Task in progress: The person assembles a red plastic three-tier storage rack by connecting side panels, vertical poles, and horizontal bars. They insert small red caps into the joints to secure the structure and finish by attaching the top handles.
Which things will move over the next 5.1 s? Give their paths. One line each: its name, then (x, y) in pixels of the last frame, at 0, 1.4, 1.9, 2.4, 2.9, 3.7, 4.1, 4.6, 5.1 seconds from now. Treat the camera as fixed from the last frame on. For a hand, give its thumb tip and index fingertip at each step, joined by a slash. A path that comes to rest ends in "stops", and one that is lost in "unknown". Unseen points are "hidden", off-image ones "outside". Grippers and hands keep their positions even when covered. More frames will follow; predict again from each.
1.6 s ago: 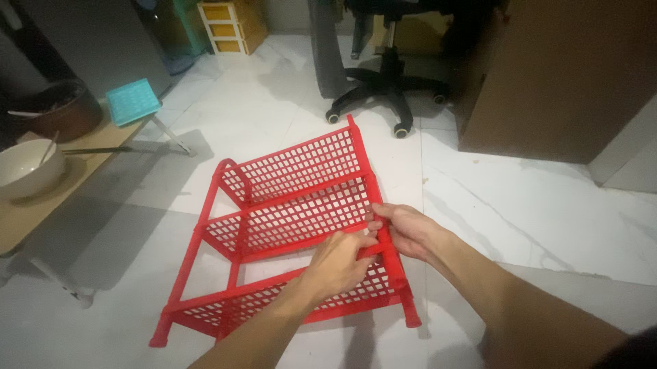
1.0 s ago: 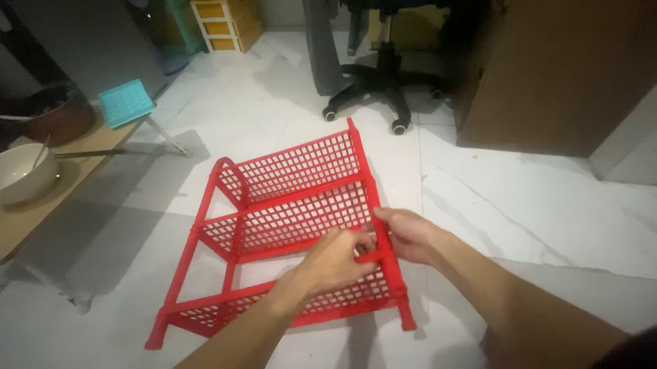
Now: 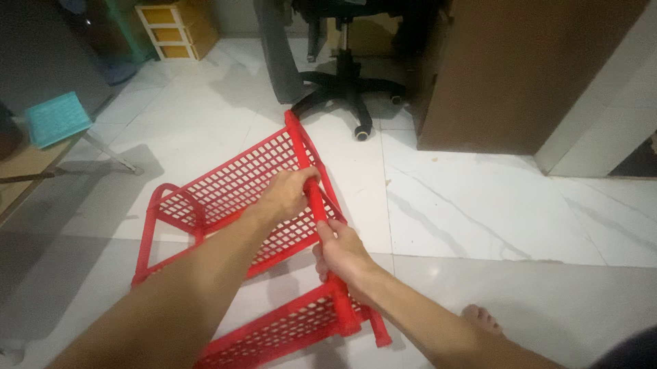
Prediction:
red plastic three-tier rack: (262, 246) (263, 247) (242, 247) (184, 239) (233, 238) (261, 249) (240, 253) (225, 275) (233, 253)
left hand: (306, 199)/(316, 179) (299, 196)/(305, 182) (299, 188)/(310, 170) (324, 178)/(332, 163) (365, 228)/(370, 203) (386, 272)/(396, 231) (356, 257)/(364, 237) (249, 179)/(226, 139) (259, 178)/(244, 143)
right hand: (320, 223)/(314, 232) (361, 239)/(359, 231) (354, 215)/(353, 205) (370, 187)/(354, 198) (403, 229)/(392, 235) (396, 218)/(394, 213) (380, 211)/(379, 198) (366, 134)/(367, 138) (370, 143)/(367, 149)

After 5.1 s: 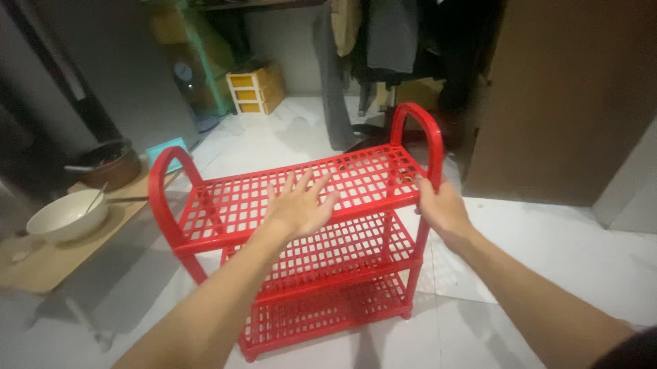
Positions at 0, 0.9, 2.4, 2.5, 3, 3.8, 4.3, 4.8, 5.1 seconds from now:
red plastic three-tier rack: (313, 246) (325, 247) (347, 254) (346, 256) (346, 250) (346, 250) (346, 250) (352, 242) (370, 245)
left hand: (337, 195)/(326, 173) (346, 196)/(336, 172) (309, 187)/(293, 169) (303, 186)/(290, 171) (310, 205)/(299, 189) (332, 238)/(327, 190) (336, 245)/(326, 192) (231, 196)/(176, 188) (249, 193)/(241, 192)
right hand: (419, 179)/(416, 185) (429, 184)/(426, 189) (408, 185)/(411, 166) (408, 184)/(410, 167) (400, 167)/(418, 167) (476, 128)/(468, 107) (475, 145)/(482, 129) (467, 191)/(464, 193) (489, 190)/(484, 196)

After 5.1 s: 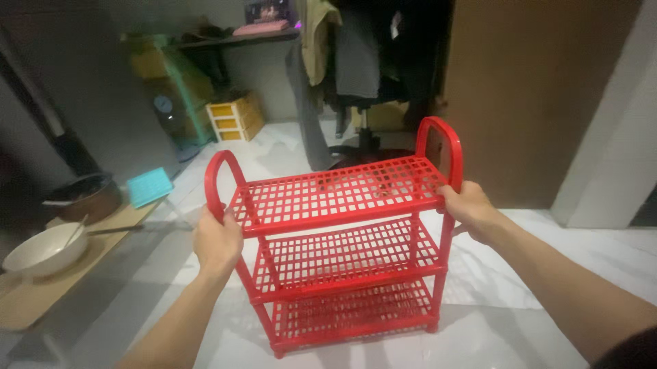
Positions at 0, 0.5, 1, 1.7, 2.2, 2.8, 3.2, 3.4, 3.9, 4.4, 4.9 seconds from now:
red plastic three-tier rack: (344, 246) (366, 244) stops
left hand: (229, 207)/(220, 208) (263, 204)/(259, 213) (260, 197)/(261, 201) (331, 225)/(307, 186) (293, 232)/(288, 198) (303, 234)/(299, 197) (295, 227)/(298, 201) (296, 228)/(298, 199) (283, 210)/(276, 191) (287, 211)/(285, 197) (315, 232)/(301, 203)
right hand: (442, 187)/(440, 193) (471, 196)/(470, 198) (465, 191)/(470, 208) (432, 200)/(452, 217) (412, 230)/(413, 195) (470, 148)/(486, 128) (478, 159)/(482, 132) (475, 158)/(476, 129) (459, 168)/(461, 141) (425, 199)/(426, 191) (430, 205)/(431, 190)

